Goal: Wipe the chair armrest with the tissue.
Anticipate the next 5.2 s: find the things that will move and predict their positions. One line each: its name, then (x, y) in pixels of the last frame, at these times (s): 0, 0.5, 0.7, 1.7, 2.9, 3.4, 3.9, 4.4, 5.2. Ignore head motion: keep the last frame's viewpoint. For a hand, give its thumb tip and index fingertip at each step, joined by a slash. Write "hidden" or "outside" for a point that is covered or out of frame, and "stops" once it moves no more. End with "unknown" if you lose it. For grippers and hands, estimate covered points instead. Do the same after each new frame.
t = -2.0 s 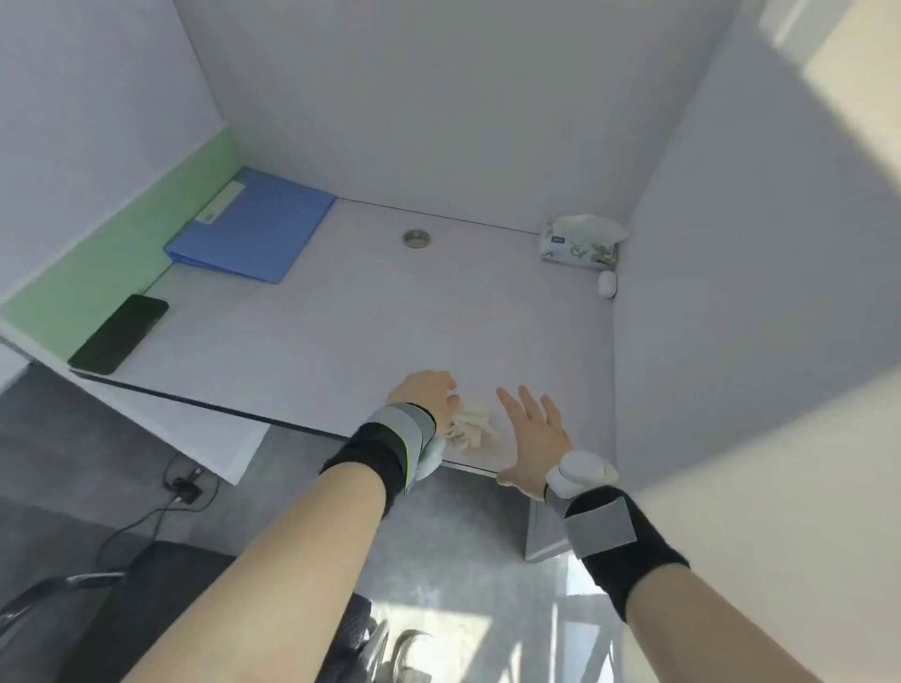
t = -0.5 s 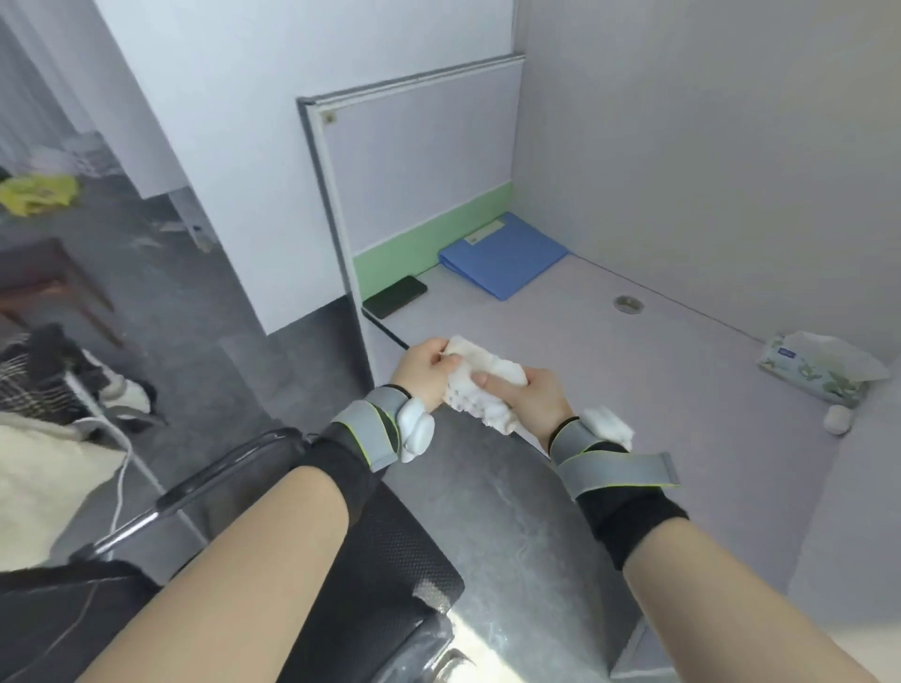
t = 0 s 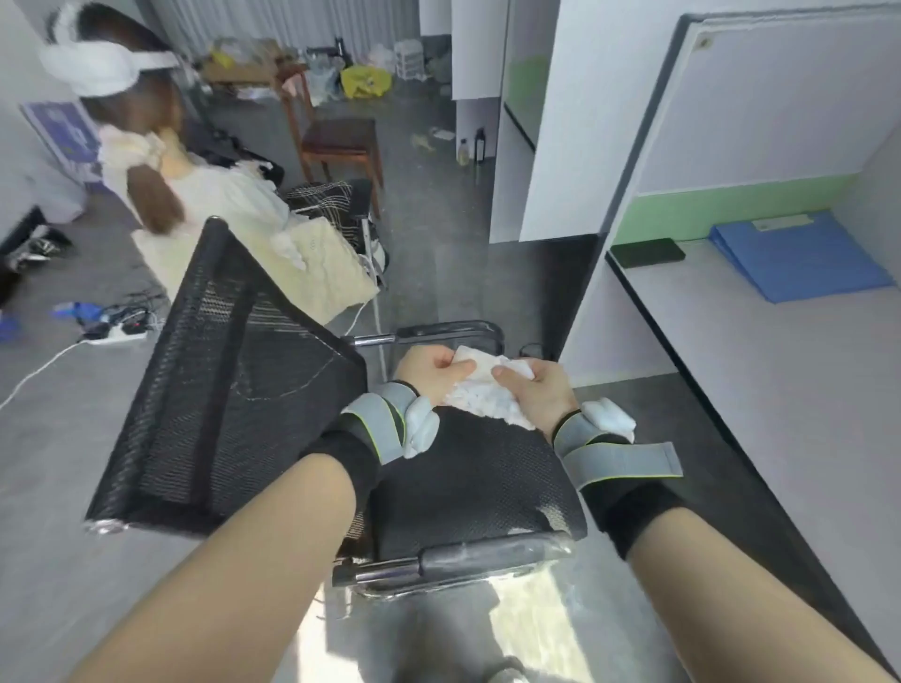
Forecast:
crumpled white tissue: (487, 387) (429, 516) (425, 540) (425, 560) (426, 558) (440, 545) (439, 539) (457, 556) (434, 543)
left hand: (469, 362)/(459, 377) (415, 488)/(417, 483) (414, 509)/(415, 508) (404, 532)/(413, 525) (415, 560)/(399, 551) (412, 562)/(396, 557) (409, 560)/(398, 555) (440, 561)/(430, 542) (435, 559)/(427, 543)
right hand: (496, 365)/(496, 375) (431, 499)/(441, 516) (430, 526)/(438, 542) (436, 565)/(430, 535) (421, 513)/(438, 541) (431, 513)/(448, 519) (434, 555)/(439, 531) (465, 554)/(451, 546) (444, 552)/(431, 547)

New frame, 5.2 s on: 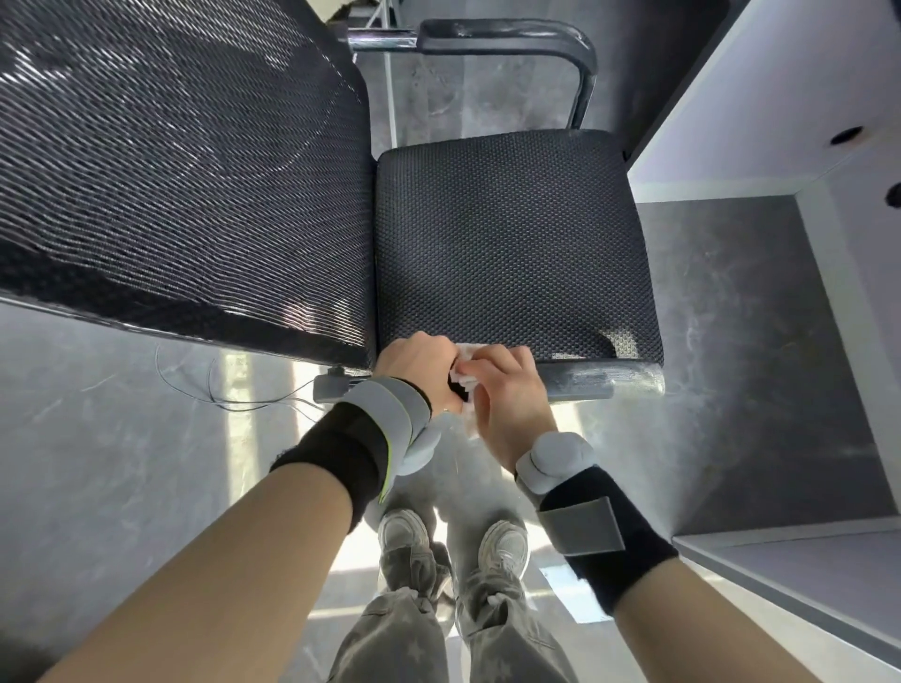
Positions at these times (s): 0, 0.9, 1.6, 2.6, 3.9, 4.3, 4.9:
crumpled white tissue: (466, 369) (555, 375) (486, 374) (627, 370) (649, 376) (669, 385) (646, 384)
left hand: (464, 392)/(451, 368) (464, 402)/(452, 371) (463, 400)/(450, 369) (536, 397)/(528, 361) (541, 405)/(532, 364) stops
right hand: (481, 384)/(460, 374) (570, 371)/(552, 352) (515, 407)/(476, 365) (652, 373)/(641, 338) (670, 391)/(662, 349) (679, 393)/(661, 390) (659, 401)/(670, 380)

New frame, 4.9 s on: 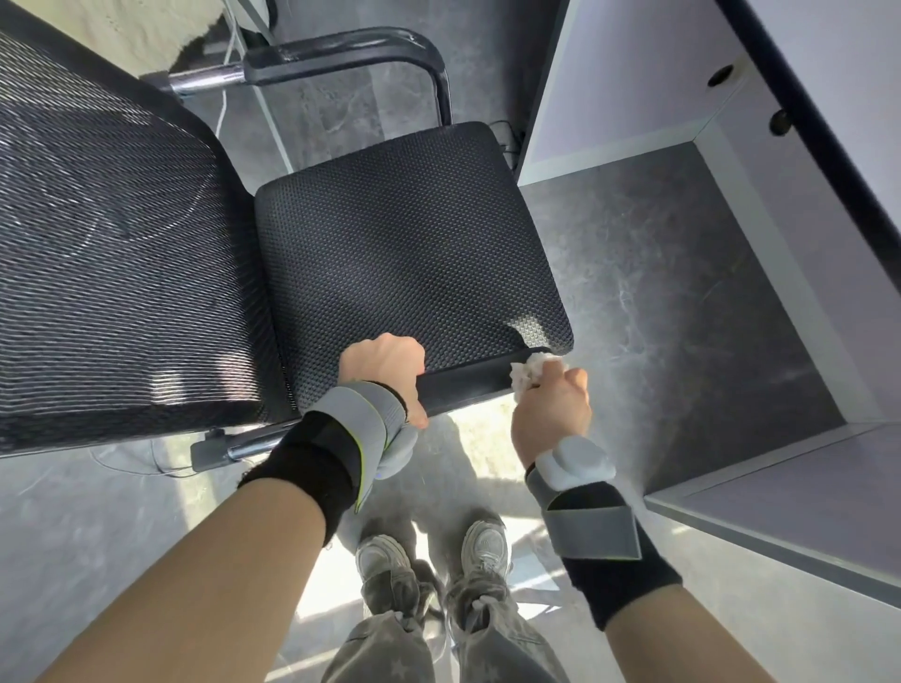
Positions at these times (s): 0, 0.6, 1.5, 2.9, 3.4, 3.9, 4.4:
crumpled white tissue: (529, 373) (526, 355) (526, 337) (527, 358) (359, 391) (318, 429) (421, 406)
left hand: (428, 418)/(416, 378) (422, 419)/(412, 379) (421, 416)/(417, 379) (427, 408)/(421, 374) (314, 436)/(333, 385) (300, 420)/(309, 416) (318, 425)/(306, 417)
right hand: (542, 389)/(553, 364) (539, 363)/(536, 356) (540, 348)/(536, 337) (536, 359)/(535, 351) (369, 402)/(364, 382) (338, 447)/(315, 430) (431, 420)/(425, 405)

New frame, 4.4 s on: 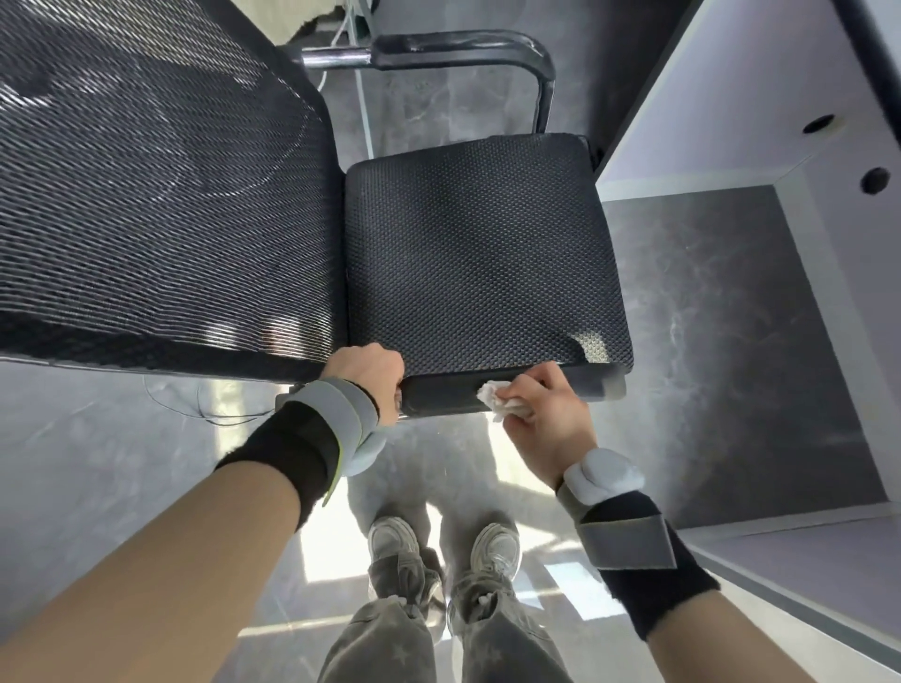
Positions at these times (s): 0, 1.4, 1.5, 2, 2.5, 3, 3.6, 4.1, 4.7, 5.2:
crumpled white tissue: (498, 399) (386, 78) (384, 65) (366, 37) (357, 42) (431, 32) (460, 28) (387, 27) (419, 43) (462, 29)
left hand: (396, 399)/(386, 389) (339, 69)/(354, 63) (337, 60)/(344, 47) (304, 54)/(314, 52) (308, 43)/(313, 47) (358, 54)/(334, 56) (380, 64)/(366, 58) (380, 72)/(363, 58) (384, 74)/(360, 57) (384, 78)/(362, 66)
right hand: (506, 414)/(502, 399) (385, 77)/(387, 63) (382, 63)/(383, 51) (370, 36)/(369, 17) (376, 42)/(348, 24) (445, 26)/(438, 30) (472, 30)/(476, 28) (395, 32)/(401, 30) (436, 55)/(414, 36) (472, 29)/(464, 22)

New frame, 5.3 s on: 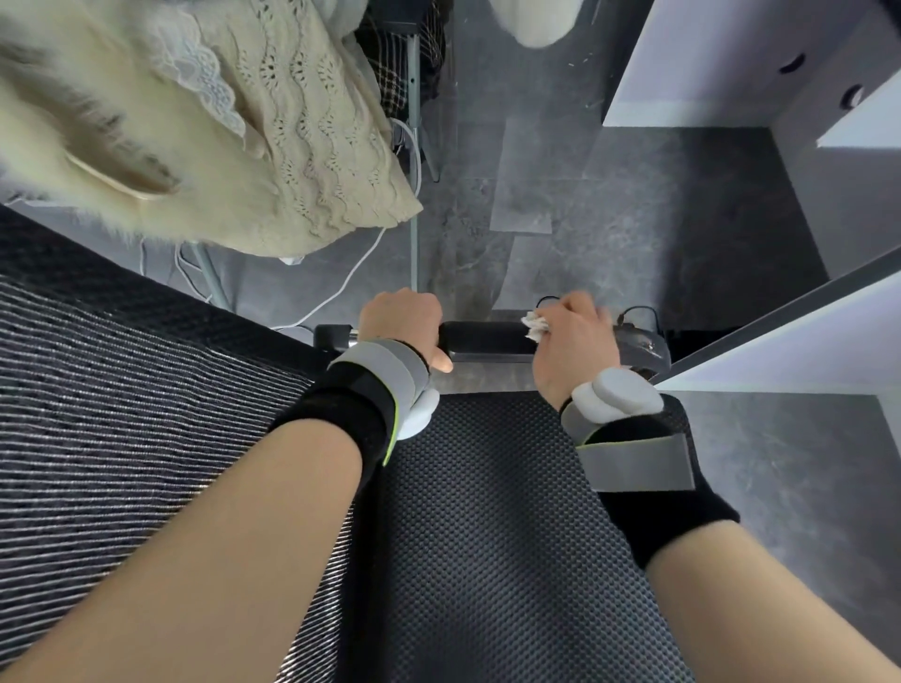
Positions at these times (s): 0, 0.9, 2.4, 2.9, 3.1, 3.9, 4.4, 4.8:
crumpled white tissue: (535, 325) (541, 326) (617, 332) (683, 346) (660, 352) (556, 376) (544, 323) (436, 344)
left hand: (451, 361)/(424, 343) (488, 364)/(441, 335) (522, 363)/(502, 327) (524, 364)/(502, 329) (523, 364)/(501, 326) (525, 361)/(503, 322) (418, 375)/(397, 300) (400, 378)/(396, 297)
right hand: (552, 334)/(535, 313) (569, 344)/(536, 315) (627, 358)/(615, 320) (689, 354)/(684, 345) unknown

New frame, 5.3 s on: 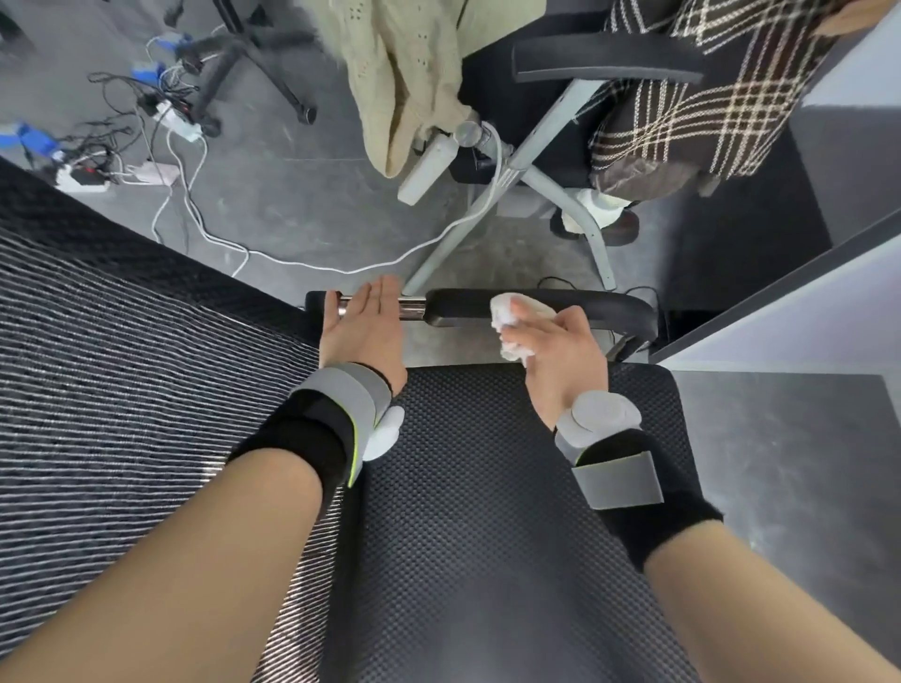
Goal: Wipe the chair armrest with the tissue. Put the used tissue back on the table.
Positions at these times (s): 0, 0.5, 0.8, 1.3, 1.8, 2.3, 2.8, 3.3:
crumpled white tissue: (514, 323) (592, 336) (620, 366) (815, 508) outside outside hidden outside
left hand: (386, 349)/(383, 266) (424, 351)/(409, 277) (529, 364)/(531, 308) (876, 518)/(768, 498) outside unknown
right hand: (530, 345)/(502, 333) (616, 361)/(578, 342) (643, 394)/(609, 361) (812, 548)/(836, 506) outside unknown

